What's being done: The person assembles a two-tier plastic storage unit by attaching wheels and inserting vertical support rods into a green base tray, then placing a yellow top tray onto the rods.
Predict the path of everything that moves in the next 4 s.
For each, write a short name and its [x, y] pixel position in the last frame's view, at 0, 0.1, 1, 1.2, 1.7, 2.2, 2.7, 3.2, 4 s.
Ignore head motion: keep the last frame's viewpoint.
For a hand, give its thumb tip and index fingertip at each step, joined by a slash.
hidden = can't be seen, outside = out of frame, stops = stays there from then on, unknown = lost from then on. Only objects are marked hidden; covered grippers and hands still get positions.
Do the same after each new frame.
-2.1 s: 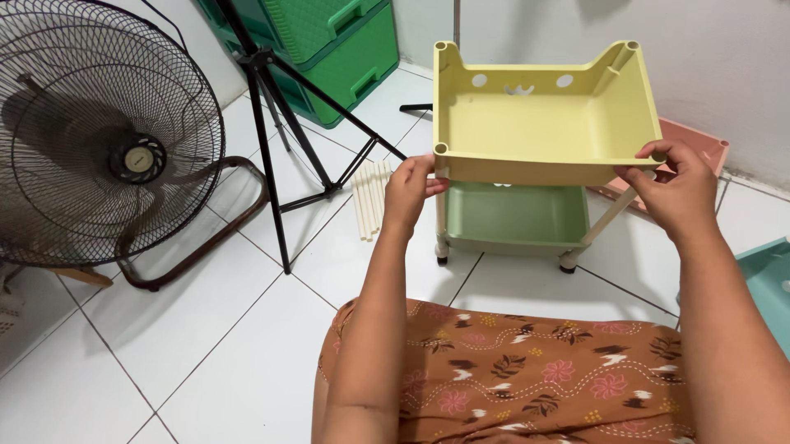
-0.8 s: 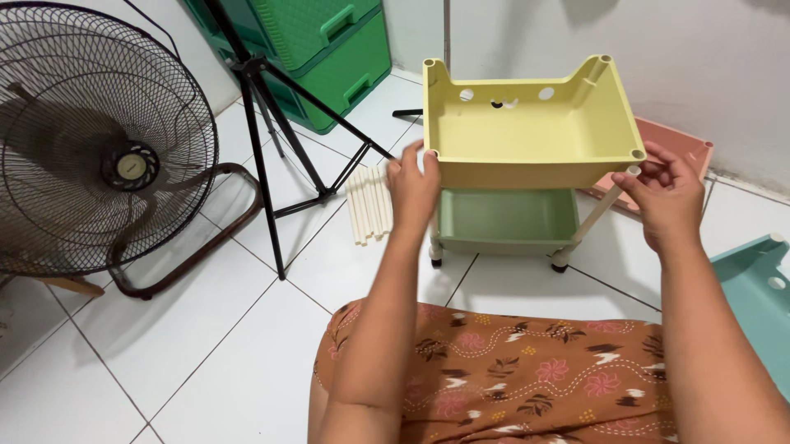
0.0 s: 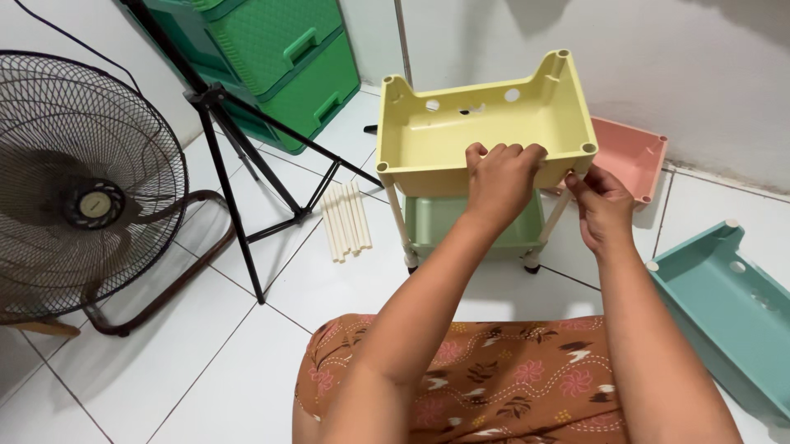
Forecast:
yellow plastic tray: [484, 131] [483, 130] [485, 133] [480, 133] [474, 161] [490, 145] [503, 127] [503, 119] [505, 121]
green wheeled base tray with rods: [459, 220] [459, 219] [461, 218] [458, 216] [467, 257] [488, 245] [490, 227] [499, 228] [485, 220]
left hand: [533, 164]/[537, 160] [533, 167]/[538, 162] [532, 169]/[540, 168] [544, 188]/[529, 172] [502, 203]/[473, 225] [455, 172]/[440, 179] [447, 130]/[440, 117] [571, 168]/[573, 149] [581, 174]/[589, 160]
right hand: [572, 180]/[577, 162] [572, 179]/[579, 161] [596, 170]/[607, 150] [631, 147]/[625, 136] [604, 145]/[594, 134] [601, 155]/[603, 164] [589, 162]/[601, 177] [579, 187]/[591, 176] [579, 191]/[586, 182]

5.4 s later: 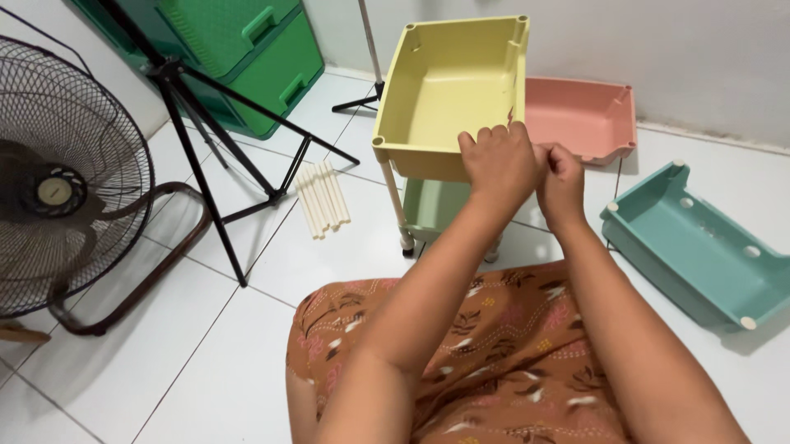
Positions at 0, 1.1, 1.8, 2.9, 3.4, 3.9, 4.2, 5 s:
yellow plastic tray: [459, 99] [482, 108] [488, 108] [486, 106] [485, 106] [483, 103] [487, 104] [475, 126]
green wheeled base tray with rods: [447, 207] [465, 224] [470, 197] [459, 184] stops
left hand: [531, 149]/[515, 142] [434, 175]/[443, 174] [417, 148]/[430, 145] [402, 97]/[393, 82] [387, 95]/[388, 112] [385, 95]/[385, 108] [387, 96]/[386, 106] [379, 110]/[367, 111]
right hand: [534, 155]/[530, 153] [493, 172]/[487, 156] [573, 154]/[588, 111] [599, 88]/[606, 77] [578, 87]/[591, 95] [573, 92]/[587, 94] [573, 95]/[590, 95] [545, 95]/[582, 60]

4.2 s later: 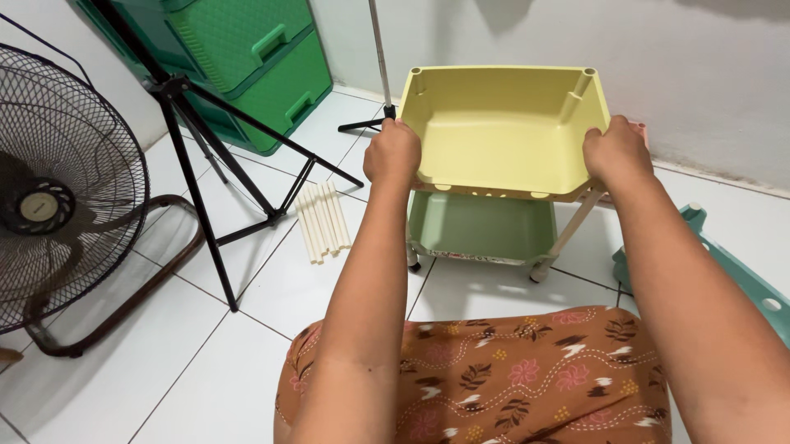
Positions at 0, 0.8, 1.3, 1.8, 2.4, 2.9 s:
yellow plastic tray: [501, 136] [488, 158] [488, 173] stops
left hand: [398, 122]/[396, 131] [389, 136]/[375, 135] [389, 99]/[387, 107] [391, 103]/[390, 107] [400, 115]/[401, 112] [401, 115]/[401, 112]
right hand: [592, 132]/[609, 131] [564, 131]/[604, 97] [558, 99]/[573, 101] [554, 103]/[573, 105] [546, 106]/[569, 94] [539, 114]/[549, 95]

